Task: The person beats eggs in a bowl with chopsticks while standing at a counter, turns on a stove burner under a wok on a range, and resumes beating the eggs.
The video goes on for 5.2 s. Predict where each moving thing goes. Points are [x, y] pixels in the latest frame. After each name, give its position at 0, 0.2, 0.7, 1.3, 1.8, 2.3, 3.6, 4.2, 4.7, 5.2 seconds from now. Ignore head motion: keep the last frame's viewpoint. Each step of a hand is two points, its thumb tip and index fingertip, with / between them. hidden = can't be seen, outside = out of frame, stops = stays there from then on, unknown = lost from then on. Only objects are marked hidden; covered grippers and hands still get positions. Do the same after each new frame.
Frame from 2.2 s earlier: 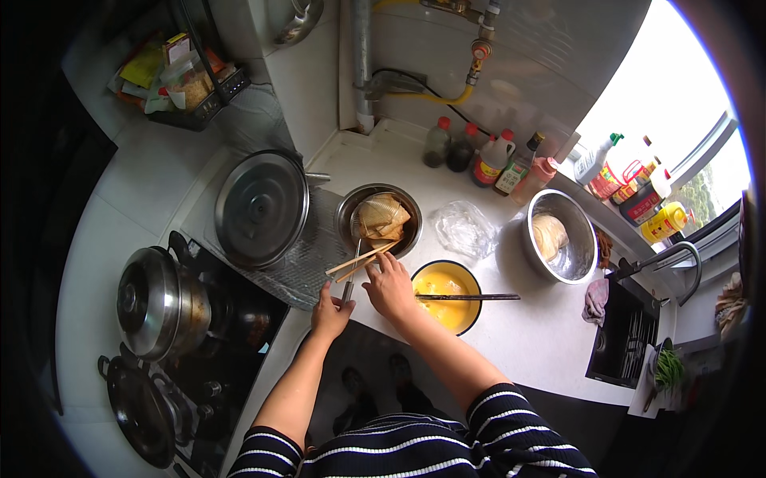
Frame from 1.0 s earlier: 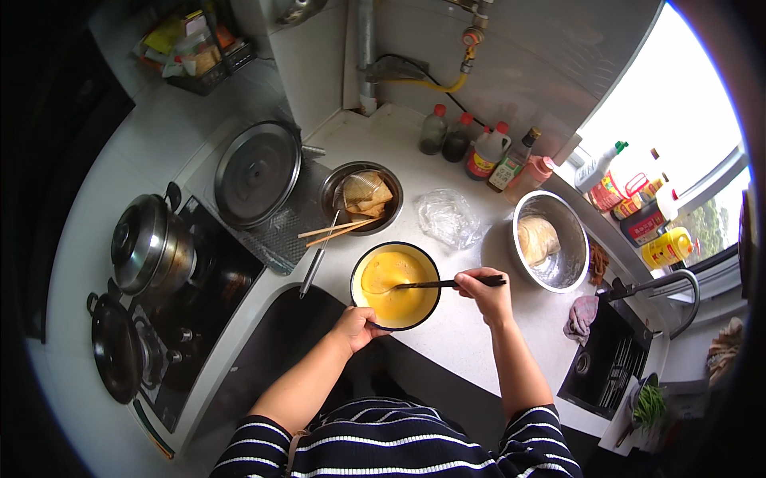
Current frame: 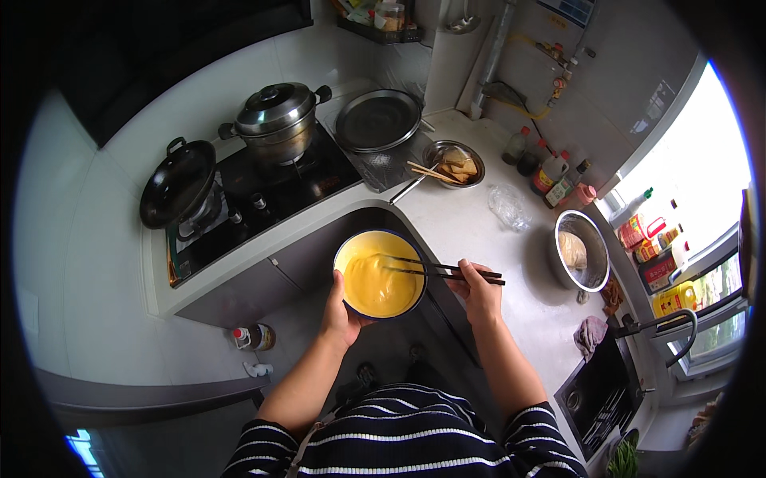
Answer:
enamel bowl of beaten egg: [379, 274] [378, 280] [402, 288] [409, 281] [416, 280] [414, 279] [400, 277] [402, 281] [405, 285] [402, 278]
pair of dark chopsticks: [444, 271] [439, 270] [450, 278] [466, 266] [465, 280] [462, 274] [459, 264] [459, 270] [452, 280] [460, 276]
left hand: [335, 271]/[362, 269] [329, 281]/[358, 276] [348, 289]/[377, 282] [361, 284]/[384, 278] [371, 281]/[394, 278] [368, 279]/[390, 276] [356, 282]/[377, 277] stops
right hand: [457, 267]/[454, 270] [457, 260]/[454, 263] [463, 263]/[459, 266] [482, 254]/[476, 258] [472, 265]/[469, 269] [472, 264]/[469, 269] [472, 253]/[469, 257] [470, 260]/[466, 262] stops

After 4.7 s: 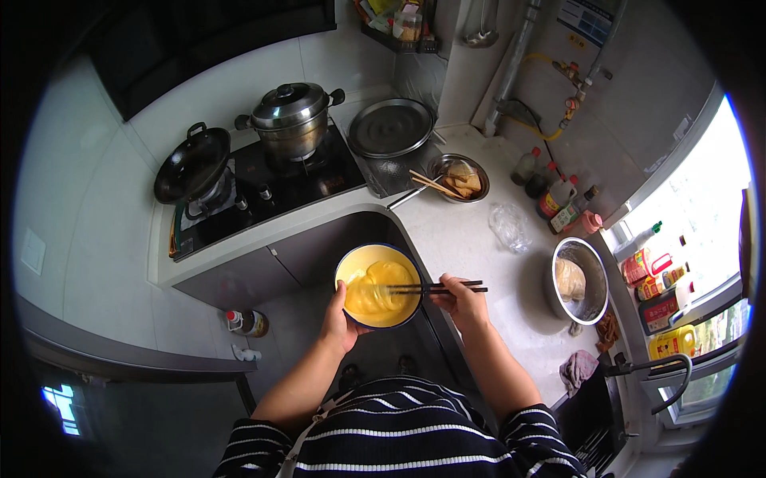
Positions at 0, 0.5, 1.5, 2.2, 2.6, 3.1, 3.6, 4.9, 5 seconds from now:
enamel bowl of beaten egg: [378, 286] [377, 279] [319, 270] [193, 220] [156, 187] [157, 184] [153, 195] stops
pair of dark chopsticks: [432, 289] [440, 286] [371, 269] [230, 182] [183, 145] [181, 163] [175, 165] [180, 161] [179, 157]
left hand: [339, 279]/[362, 280] [338, 277]/[361, 277] [279, 274]/[309, 271] [163, 230]/[191, 226] [131, 198]/[152, 191] [133, 195]/[153, 191] [131, 206]/[151, 202] [131, 199]/[150, 198] [131, 198]/[151, 197]
right hand: [446, 276]/[442, 279] [449, 274]/[447, 278] [374, 253]/[376, 258] [235, 164]/[236, 167] [188, 130]/[190, 133] [181, 152]/[182, 157] stops

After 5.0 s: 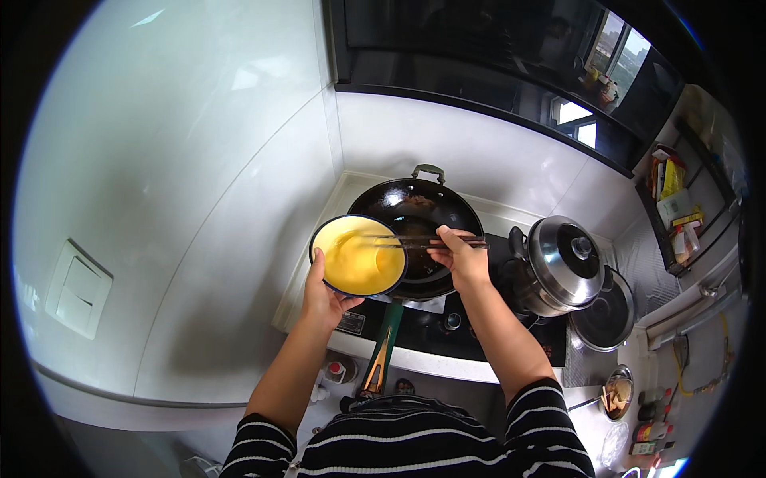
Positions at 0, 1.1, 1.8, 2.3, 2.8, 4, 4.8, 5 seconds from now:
enamel bowl of beaten egg: [358, 256] [361, 261] [365, 265] [364, 267] [364, 269] [354, 267] [430, 322] [462, 347]
pair of dark chopsticks: [424, 241] [424, 260] [431, 253] [433, 262] [430, 261] [349, 320] [387, 378] [418, 388]
left hand: [317, 249]/[345, 257] [321, 257]/[349, 262] [321, 262]/[350, 265] [323, 263]/[351, 267] [320, 268]/[349, 270] [346, 295]/[353, 287] [402, 350]/[419, 331] [433, 371]/[446, 358]
right hand: [436, 234]/[435, 239] [437, 239]/[435, 244] [441, 244]/[438, 251] [447, 241]/[445, 247] [436, 249]/[434, 255] [356, 336]/[355, 319] [461, 331]/[461, 332] [467, 346]/[466, 347]

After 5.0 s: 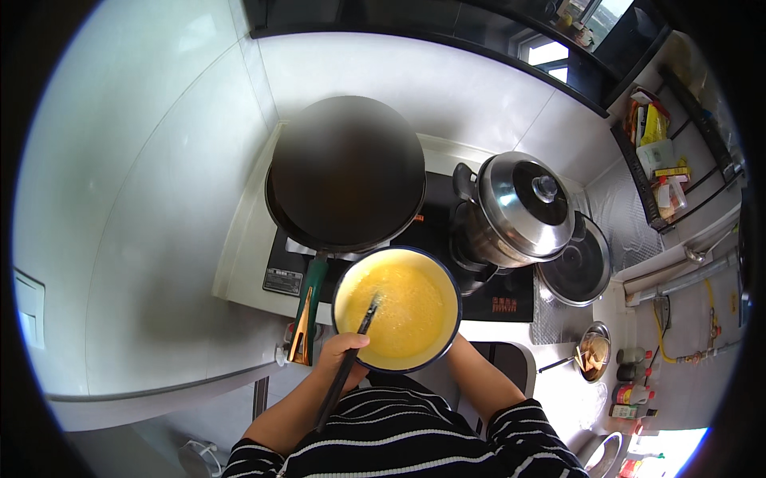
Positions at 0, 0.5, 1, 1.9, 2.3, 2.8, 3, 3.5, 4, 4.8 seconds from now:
enamel bowl of beaten egg: [396, 308] [365, 327] [355, 313] [356, 320] [354, 324] [352, 318] [351, 322] [356, 349] [355, 405] [324, 398]
pair of dark chopsticks: [348, 360] [345, 366] [344, 359] [350, 367] [349, 369] [348, 364] [347, 364] [349, 387] [343, 443] [320, 437]
round stove burner knob: [389, 277] [389, 277] [386, 278] [394, 274] [394, 272] [396, 271] [397, 269] stops
left hand: [362, 339]/[379, 321] [349, 353]/[354, 341] [342, 346]/[344, 336] [347, 349]/[348, 331] [347, 350]/[345, 329] [344, 344]/[341, 324] [342, 343]/[348, 326] [351, 370]/[354, 351] [345, 430]/[354, 412] [316, 425]/[320, 412]
right hand: [418, 299]/[417, 300] [411, 289]/[414, 287] [387, 272]/[409, 262] [399, 277]/[402, 262] [399, 275]/[403, 263] [399, 273]/[404, 260] [395, 269]/[400, 256] [403, 271]/[406, 250] [423, 308]/[427, 288] [393, 259]/[399, 244]

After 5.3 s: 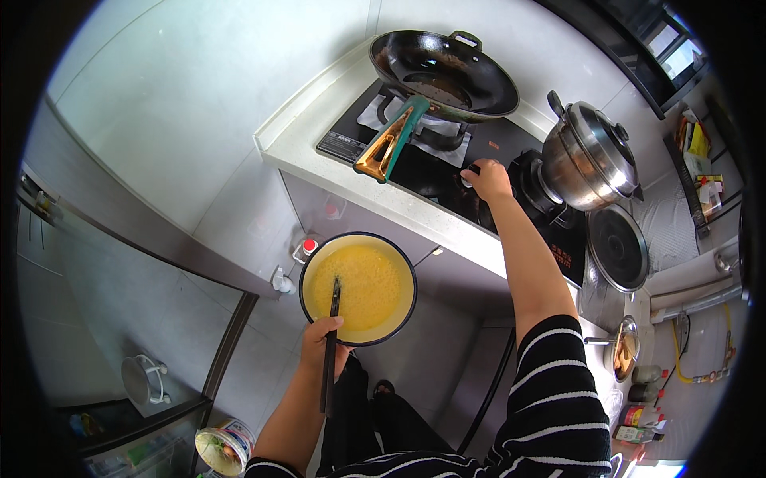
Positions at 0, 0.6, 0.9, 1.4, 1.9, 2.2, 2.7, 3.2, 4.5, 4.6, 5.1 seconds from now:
enamel bowl of beaten egg: [358, 288] [362, 290] [363, 291] [376, 296] [486, 269] [519, 235] [516, 262] [517, 262] [437, 50] [419, 43] [390, 35]
pair of dark chopsticks: [330, 345] [334, 350] [335, 351] [344, 358] [460, 339] [593, 273] [577, 271] [573, 293] [562, 46] [548, 33] [486, 87]
left hand: [336, 318]/[349, 305] [343, 317]/[352, 306] [342, 321]/[352, 306] [350, 331]/[364, 314] [458, 313]/[469, 302] [481, 228]/[494, 238] [474, 232]/[491, 243] [481, 240]/[492, 243] [386, 17]/[409, 53] [373, 14]/[393, 45] [350, 13]/[370, 37]
right hand: [463, 174]/[476, 169] [464, 174]/[478, 167] [464, 174]/[476, 171] [476, 186]/[488, 171] [454, 406]/[448, 387] [594, 286]/[601, 278] [598, 261]/[589, 265] [599, 277]/[590, 282] [598, 48]/[586, 56] [588, 39]/[578, 46] [493, 75]/[492, 87]

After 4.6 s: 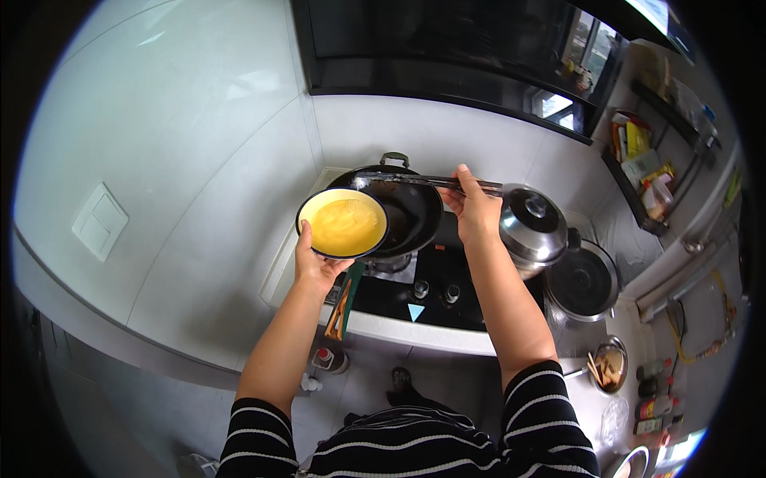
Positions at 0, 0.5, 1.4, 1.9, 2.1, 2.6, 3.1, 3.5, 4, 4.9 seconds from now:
enamel bowl of beaten egg: [342, 223] [324, 213] [325, 215] [364, 271] [400, 315] [452, 367] [447, 377] [440, 382] [435, 382] [442, 377]
pair of dark chopsticks: [429, 182] [414, 212] [388, 189] [432, 271] [434, 315] [509, 370] [508, 367] [499, 369] [492, 382] [500, 373]
left hand: [303, 221]/[327, 226] [290, 211]/[312, 215] [286, 209]/[313, 216] [321, 260]/[355, 266] [354, 301]/[387, 306] [412, 363]/[433, 357] [409, 381]/[429, 370] [401, 386]/[422, 374] [396, 387]/[417, 375] [402, 382]/[424, 371]
right hand: [464, 167]/[458, 176] [417, 199]/[420, 207] [411, 171]/[409, 179] [443, 258]/[442, 263] [455, 302]/[453, 306] [522, 356]/[518, 359] [521, 361]/[516, 364] [511, 364]/[508, 366] stops

